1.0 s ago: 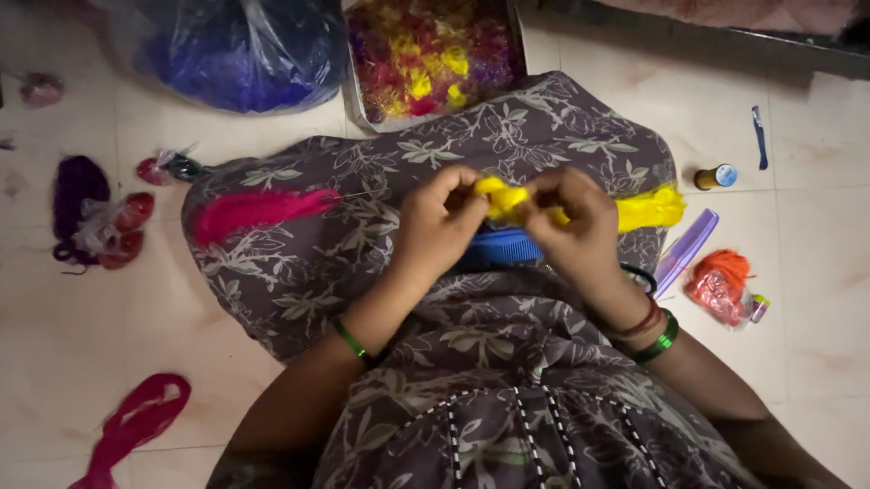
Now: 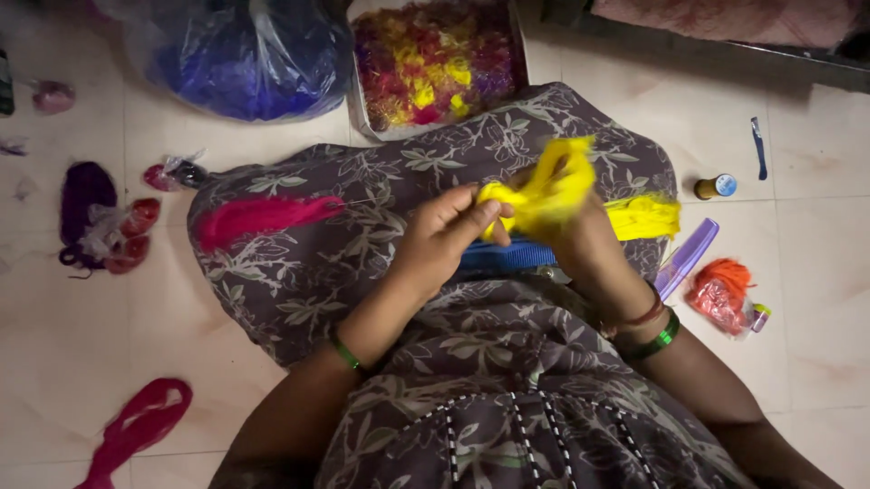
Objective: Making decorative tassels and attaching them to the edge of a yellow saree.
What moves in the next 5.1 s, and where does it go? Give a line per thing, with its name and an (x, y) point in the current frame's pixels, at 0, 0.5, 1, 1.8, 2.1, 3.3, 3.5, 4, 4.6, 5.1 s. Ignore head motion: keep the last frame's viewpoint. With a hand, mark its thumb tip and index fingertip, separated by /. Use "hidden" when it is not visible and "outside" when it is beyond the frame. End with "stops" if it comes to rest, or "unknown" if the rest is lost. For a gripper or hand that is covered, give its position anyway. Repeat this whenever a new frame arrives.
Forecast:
long yellow thread skein: (541, 190) (401, 185) (405, 257) (447, 259) (437, 254) (497, 180) (506, 177) (515, 199) (499, 189) (520, 190)
white tray of colorful thread scraps: (438, 65) (438, 65) (438, 65) (449, 80) (416, 78) (421, 68) stops
left hand: (491, 205)/(506, 207) (249, 161)/(260, 160) (292, 165)/(285, 149) (373, 143)/(357, 68) (384, 134)/(371, 120) (468, 169)/(460, 181) (456, 160)/(440, 151) (450, 178)/(435, 169) (433, 155)/(432, 140) (466, 189)/(459, 178)
right hand: (538, 192)/(523, 182) (559, 232)/(554, 233) (547, 233)/(536, 241) (600, 238)/(590, 211) (594, 248)/(578, 230) (540, 189)/(541, 172) (610, 178)/(608, 171) (688, 151)/(686, 142) (575, 181)/(571, 177) (660, 154)/(664, 139)

